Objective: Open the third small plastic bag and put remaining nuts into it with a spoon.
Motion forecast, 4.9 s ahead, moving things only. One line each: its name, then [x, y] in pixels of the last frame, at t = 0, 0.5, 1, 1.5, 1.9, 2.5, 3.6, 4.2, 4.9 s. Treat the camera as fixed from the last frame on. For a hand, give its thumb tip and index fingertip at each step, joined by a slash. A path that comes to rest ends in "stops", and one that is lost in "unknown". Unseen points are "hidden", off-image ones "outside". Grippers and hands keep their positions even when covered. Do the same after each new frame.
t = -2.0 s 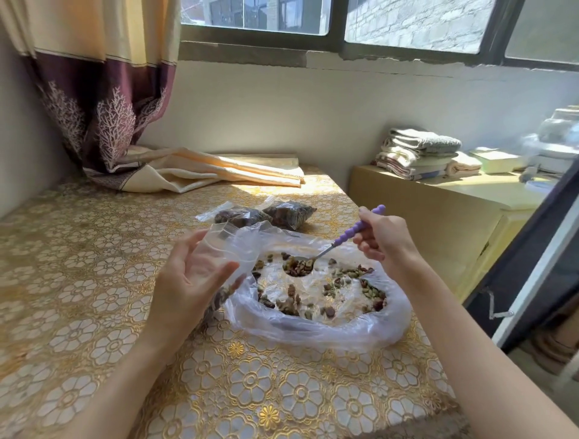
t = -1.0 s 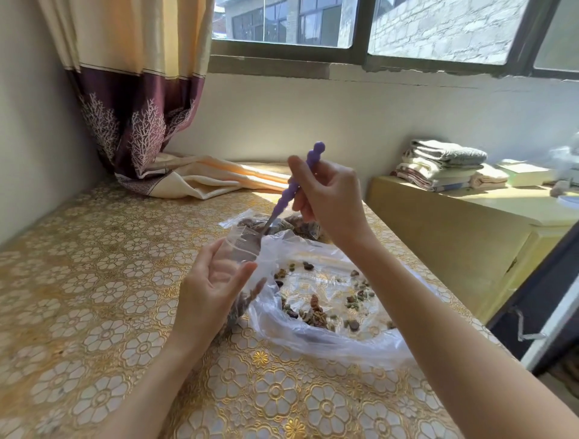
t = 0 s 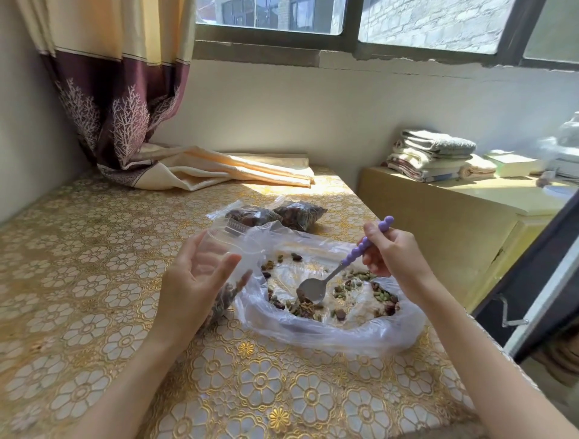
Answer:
metal spoon with purple handle: [346, 261] [331, 272] [335, 264] [303, 203] [279, 209] [355, 233] [431, 301] [428, 290] [395, 270]
small clear zip bag of nuts: [223, 273] [223, 274] [225, 273] [228, 271] [224, 270] [235, 269] [243, 278] stops
left hand: [238, 257]/[217, 227] [244, 260]/[219, 227] [244, 262]/[218, 224] [249, 263]/[221, 221] [245, 265]/[225, 227] [249, 274]/[229, 231] [256, 288]/[248, 276] [262, 299]/[249, 299] [262, 300]/[249, 294]
right hand: [365, 222]/[360, 250] [348, 233]/[344, 261] [359, 235]/[350, 254] [337, 171]/[319, 196] [306, 174]/[294, 201] [388, 207]/[372, 230] [474, 275]/[446, 301] [448, 268]/[431, 283] [415, 265]/[403, 272]

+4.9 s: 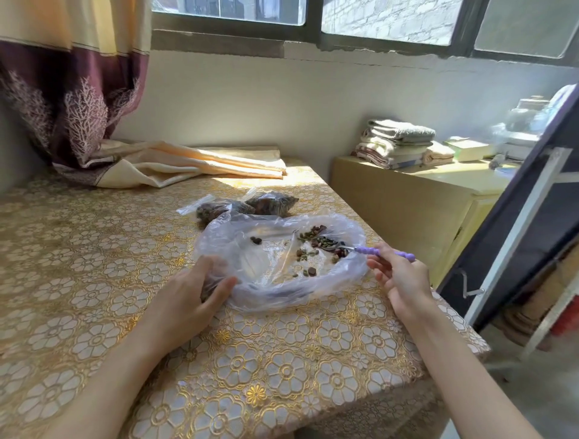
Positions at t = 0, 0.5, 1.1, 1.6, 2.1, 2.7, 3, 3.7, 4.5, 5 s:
metal spoon with purple handle: [362, 250] [358, 248] [273, 240] [347, 238] [373, 260] [362, 248] [361, 252] [317, 241] [300, 203] [337, 241]
small clear zip bag of nuts: [217, 269] [217, 269] [211, 270] [215, 272] [219, 274] [218, 274] [217, 274] [215, 274] [180, 264] [199, 270]
left hand: [234, 287]/[222, 282] [239, 288]/[229, 260] [237, 289]/[224, 262] [240, 298]/[226, 261] [239, 296]/[228, 267] [240, 299]/[229, 272] [238, 299]/[228, 269] [235, 298]/[222, 266] [198, 247]/[183, 234] [213, 258]/[202, 255]
right hand: [379, 244]/[369, 251] [382, 238]/[372, 249] [295, 222]/[283, 231] [371, 220]/[357, 236] [391, 233]/[375, 256] [366, 239]/[362, 244] [378, 246]/[371, 251] [339, 229]/[325, 241] [325, 190]/[312, 198] [355, 226]/[343, 241]

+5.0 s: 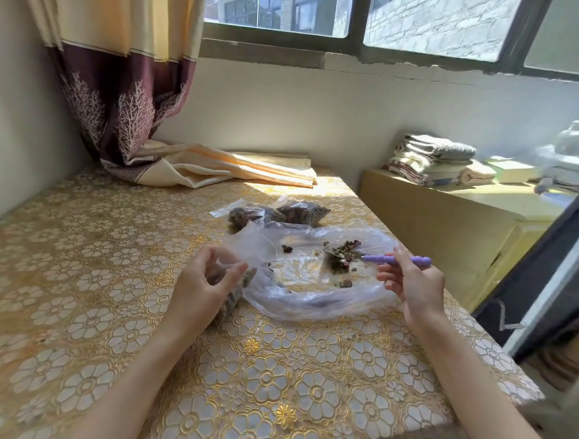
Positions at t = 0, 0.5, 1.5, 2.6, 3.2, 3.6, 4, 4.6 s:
metal spoon with purple handle: [374, 259] [379, 253] [372, 250] [322, 235] [392, 235] [392, 252] [344, 265] [337, 209]
small clear zip bag of nuts: [233, 275] [244, 272] [242, 272] [238, 275] [234, 262] [239, 264] [241, 268] [244, 270]
left hand: [248, 265]/[237, 261] [257, 277]/[245, 275] [249, 270]/[237, 272] [254, 308]/[241, 256] [251, 283]/[240, 257] [256, 288]/[245, 260] [257, 288]/[249, 258] [258, 288]/[247, 265]
right hand: [394, 245]/[381, 260] [395, 242]/[384, 252] [388, 247]/[378, 254] [346, 236]/[332, 230] [419, 211]/[403, 220] [411, 224]/[399, 238] [364, 238]/[357, 257] [367, 186]/[351, 203]

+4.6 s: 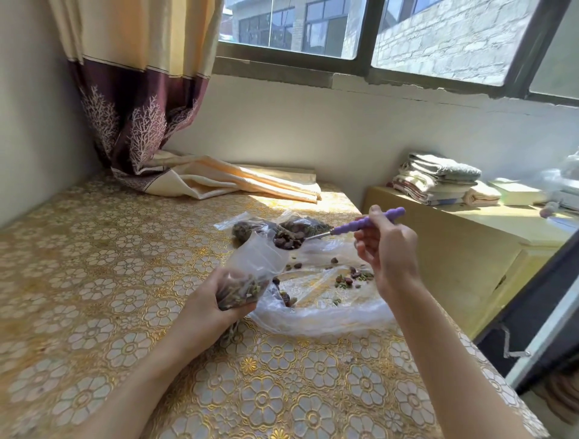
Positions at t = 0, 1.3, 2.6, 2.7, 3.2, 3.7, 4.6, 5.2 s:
metal spoon with purple handle: [339, 230] [326, 275] [316, 219] [301, 221] [341, 233] [332, 251] [330, 253] [298, 237]
small clear zip bag of nuts: [244, 286] [242, 278] [240, 268] [240, 266] [235, 267] [234, 267] [237, 269] [239, 271]
left hand: [258, 305]/[248, 281] [262, 288]/[249, 266] [259, 278]/[250, 256] [258, 276]/[248, 253] [250, 272]/[239, 254] [247, 273]/[236, 255] [253, 279]/[241, 259] [258, 280]/[245, 257]
right hand: [370, 208]/[353, 225] [341, 245]/[334, 268] [343, 202]/[327, 220] [324, 205]/[309, 220] [370, 216]/[355, 229] [351, 233]/[338, 249] [354, 237]/[340, 249] [324, 227]/[308, 233]

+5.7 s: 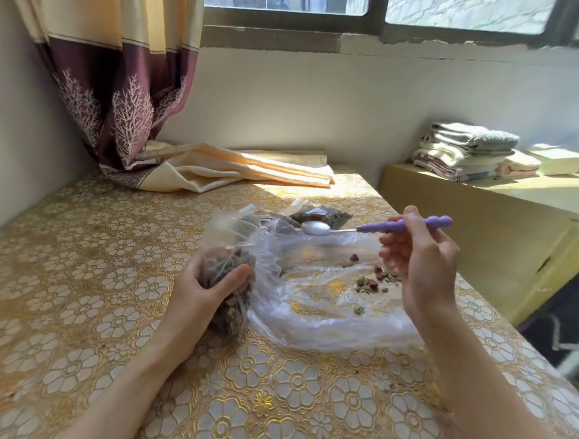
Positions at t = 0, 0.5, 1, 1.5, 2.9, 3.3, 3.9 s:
metal spoon with purple handle: [373, 228] [411, 296] [453, 290] [445, 286] [323, 226] [441, 277] [447, 281]
small clear zip bag of nuts: [230, 274] [244, 284] [247, 286] [246, 288] [232, 283] [237, 293] [250, 296]
left hand: [247, 272]/[234, 251] [260, 283]/[254, 268] [264, 284]/[256, 270] [263, 287]/[255, 272] [249, 280]/[240, 255] [247, 276]/[248, 265] [261, 290]/[260, 287]
right hand: [406, 208]/[385, 228] [442, 277]/[415, 303] [488, 277]/[461, 294] [464, 281]/[451, 284] [352, 218]/[334, 221] [478, 251]/[453, 275] [460, 264]/[444, 275]

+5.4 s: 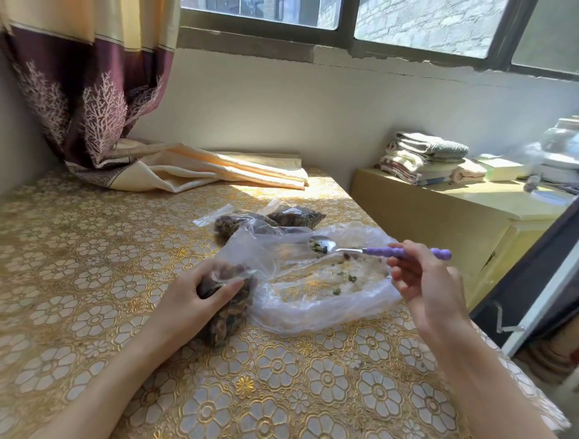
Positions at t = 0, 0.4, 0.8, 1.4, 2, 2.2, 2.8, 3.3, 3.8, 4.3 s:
metal spoon with purple handle: [376, 252] [300, 238] [329, 212] [405, 259] [389, 257] [381, 261] [410, 264] [364, 297] [354, 274] [291, 208]
small clear zip bag of nuts: [230, 290] [229, 289] [207, 270] [207, 278] [217, 279] [216, 280] [214, 280] [215, 280] [217, 281] [220, 278]
left hand: [243, 285]/[241, 276] [240, 284]/[240, 271] [218, 255]/[216, 243] [210, 253]/[221, 262] [212, 257]/[230, 268] [213, 257]/[232, 266] [212, 257]/[232, 268] [212, 257]/[228, 267] [226, 265]/[230, 266] [244, 288]/[229, 261]
right hand: [399, 244]/[388, 249] [318, 229]/[305, 231] [359, 207]/[342, 208] [432, 241]/[413, 256] [406, 247]/[390, 257] [397, 253]/[383, 259] [425, 256]/[414, 262] [387, 283]/[373, 292] [379, 259]/[368, 269] [320, 191]/[304, 201]

